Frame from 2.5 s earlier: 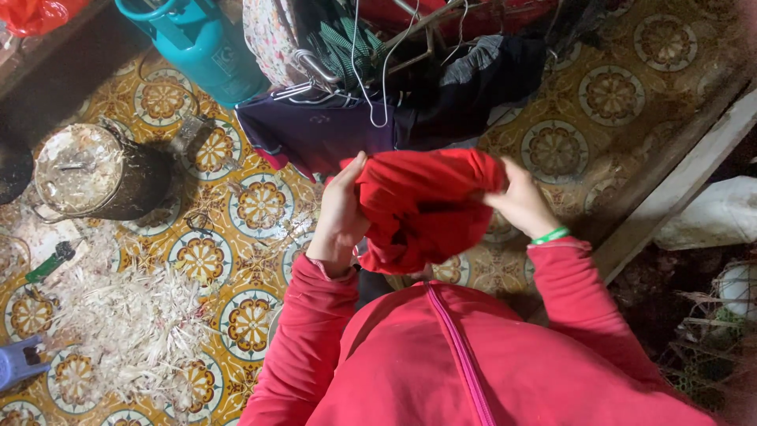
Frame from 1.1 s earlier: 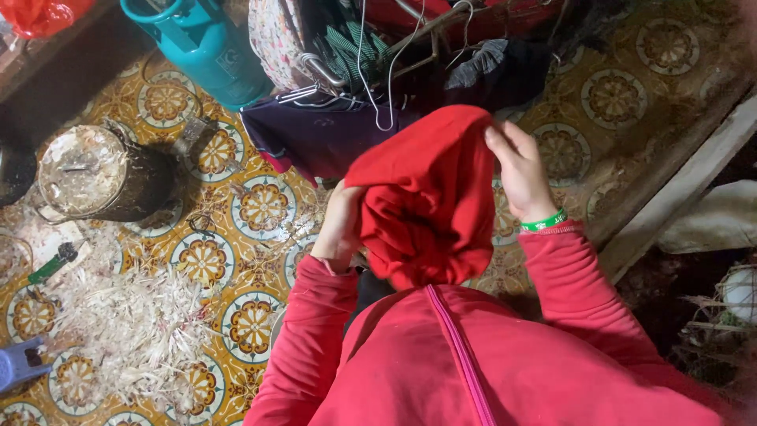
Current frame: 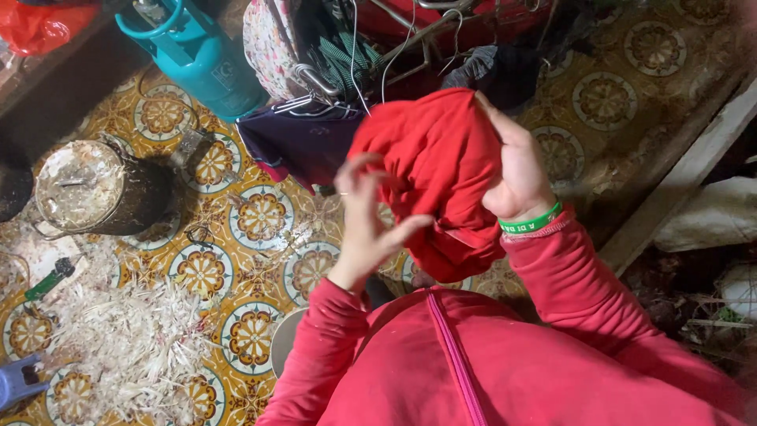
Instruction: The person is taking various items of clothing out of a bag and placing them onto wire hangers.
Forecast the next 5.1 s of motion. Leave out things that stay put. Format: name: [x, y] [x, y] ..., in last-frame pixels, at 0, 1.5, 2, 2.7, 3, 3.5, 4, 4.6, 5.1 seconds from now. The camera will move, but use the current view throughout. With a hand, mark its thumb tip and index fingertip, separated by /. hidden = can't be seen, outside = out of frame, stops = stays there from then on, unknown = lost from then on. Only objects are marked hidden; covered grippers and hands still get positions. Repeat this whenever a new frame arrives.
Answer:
red shirt: [432, 178] [383, 193] [363, 190] [421, 169] [449, 154] [535, 147] [437, 180] [376, 178] [450, 209]
left hand: [423, 207]/[387, 172] [318, 135]/[344, 119] [297, 148]/[316, 127] [307, 150]/[315, 147] [414, 203]/[371, 136] [401, 212]/[404, 195] [383, 143]/[394, 132] [248, 150]/[255, 125] [459, 227]/[438, 180]
right hand: [482, 98]/[445, 99] [451, 181]/[460, 175] [404, 231]/[394, 202] [533, 122]/[535, 133] [522, 83]/[530, 101] [677, 38]/[677, 67] [518, 174]/[533, 136] [471, 179]/[464, 166] [447, 148]/[430, 155]

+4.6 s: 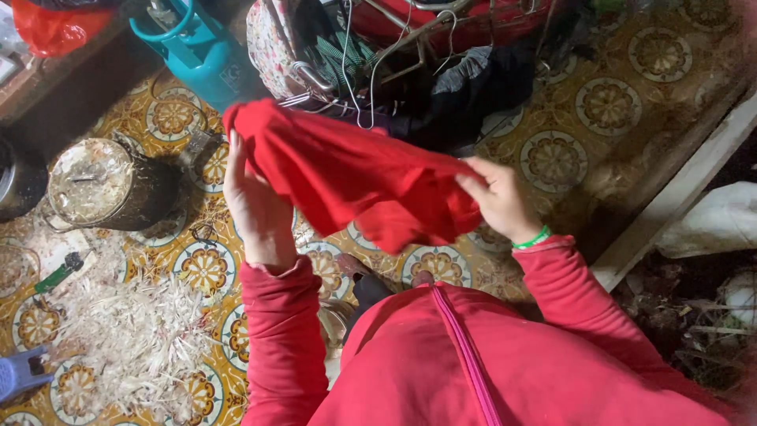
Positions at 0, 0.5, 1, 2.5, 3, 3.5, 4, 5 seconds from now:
red shirt: [361, 178] [431, 210] [391, 216] [315, 156] [288, 139] [315, 130] [314, 131] [311, 91]
white wire hanger: [367, 65] [367, 65] [367, 65] [367, 65] outside [327, 82] [297, 100] [410, 12]
left hand: [234, 144]/[244, 120] [438, 228]/[419, 180] [381, 177]/[368, 176] [286, 126]/[289, 133] [279, 106]/[285, 100] [287, 65]/[309, 58] [279, 66]/[291, 71] [292, 50]/[307, 11]
right hand: [457, 182]/[451, 170] [431, 150]/[415, 157] [406, 222]/[399, 185] [384, 120]/[396, 105] [409, 108]/[397, 106] [386, 99]/[376, 85] [358, 151]/[336, 123] [474, 17]/[459, 8]

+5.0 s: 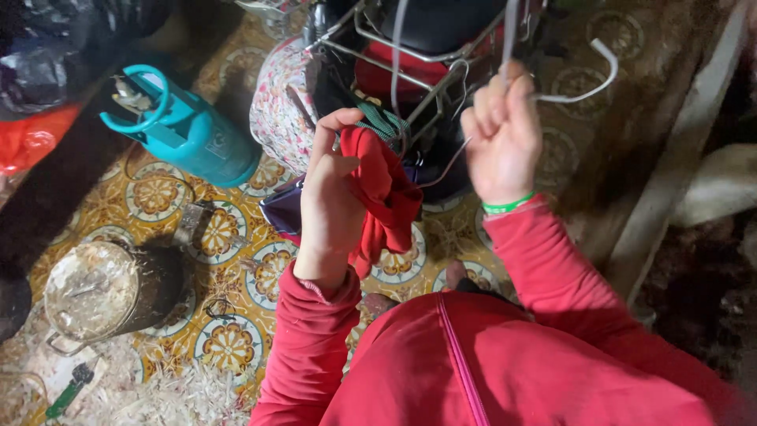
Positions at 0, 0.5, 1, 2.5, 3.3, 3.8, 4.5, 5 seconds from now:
red shirt: [381, 195] [442, 208] [485, 202] [487, 207] [484, 189] [508, 140] [493, 139] [497, 143]
white wire hanger: [467, 95] [462, 145] [502, 141] [458, 152] [479, 117] [482, 81] [469, 99] [481, 93]
left hand: [352, 162]/[356, 116] [341, 176]/[324, 166] [372, 168]/[360, 167] [421, 183]/[403, 162] [403, 176]/[399, 173] [422, 152]/[420, 151] [435, 175]/[428, 160] [451, 186]/[441, 171]
right hand: [527, 81]/[504, 73] [499, 131]/[482, 130] [538, 135]/[519, 133] [464, 138]/[455, 139] [563, 122]/[575, 134] [551, 60]/[566, 65] [508, 99]/[501, 84] [477, 127]/[473, 112]

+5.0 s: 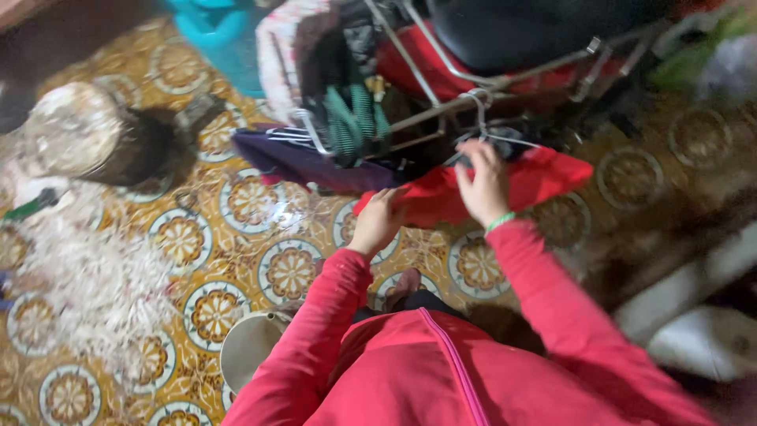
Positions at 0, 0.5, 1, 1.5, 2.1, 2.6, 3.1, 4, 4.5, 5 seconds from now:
red shirt: [461, 192] [432, 165] stops
purple and pink sports shirt: [307, 166] [307, 166] [294, 181] [280, 182] [345, 206] [321, 209] [292, 192] [307, 198] [328, 179] [359, 192]
white wire hanger: [282, 139] [282, 139] [288, 135] [187, 140] [277, 159] [401, 113] [372, 119] [363, 81] [325, 53] [325, 53]
left hand: [405, 207]/[405, 188] [301, 153]/[306, 149] [299, 147]/[300, 145] [187, 142]/[180, 134] [204, 111]/[215, 112] [227, 126]/[249, 126] [220, 112]/[225, 124] [233, 132]/[244, 137] [203, 114]/[202, 87] [260, 166]/[264, 121]
right hand: [458, 166]/[461, 149] [333, 206]/[334, 169] [310, 191]/[325, 166] [249, 166]/[252, 160] [313, 180]/[326, 179] [448, 102]/[429, 119] [381, 105]/[375, 116] [361, 97]/[364, 130] [287, 144]/[285, 134] [319, 159]/[317, 148]

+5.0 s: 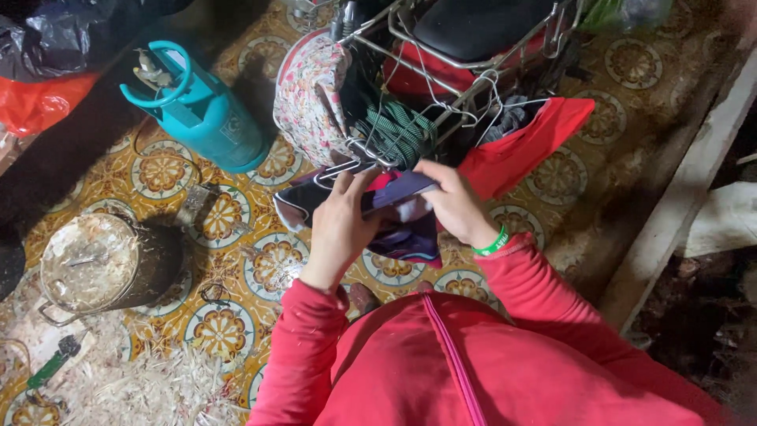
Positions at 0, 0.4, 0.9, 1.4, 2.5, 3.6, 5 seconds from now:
purple and pink sports shirt: [400, 219] [407, 226] [384, 220] [376, 211] [414, 214] [418, 222] [413, 183]
left hand: [379, 212]/[374, 171] [391, 213]/[386, 198] [349, 188]/[374, 178] [277, 183]/[292, 181] [322, 212]/[322, 205] [398, 230]/[388, 195] [365, 211]/[382, 208]
right hand: [416, 189]/[409, 180] [437, 192]/[419, 183] [436, 186]/[424, 167] [477, 191]/[476, 166] [536, 166]/[518, 166] [446, 197]/[427, 182] [480, 134]/[465, 129]

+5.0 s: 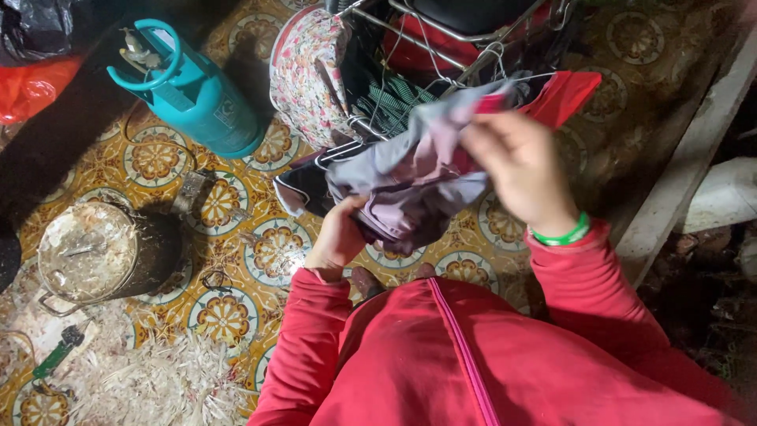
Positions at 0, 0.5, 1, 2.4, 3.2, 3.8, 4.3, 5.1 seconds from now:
purple and pink sports shirt: [414, 172] [383, 202] [414, 177] [425, 174] [340, 177] [391, 194] [376, 223] [349, 182]
left hand: [364, 200]/[382, 196] [378, 206]/[378, 184] [374, 204]/[371, 176] [312, 205]/[317, 195] [353, 191]/[376, 177] [311, 174]/[297, 155] [346, 202]/[361, 181] [302, 143]/[324, 148]
right hand: [485, 119]/[469, 114] [432, 191]/[432, 199] [456, 140]/[470, 110] [589, 94]/[575, 74] [424, 235]/[423, 181] [448, 164]/[443, 162] [446, 133]/[453, 117] [458, 137]/[458, 113]

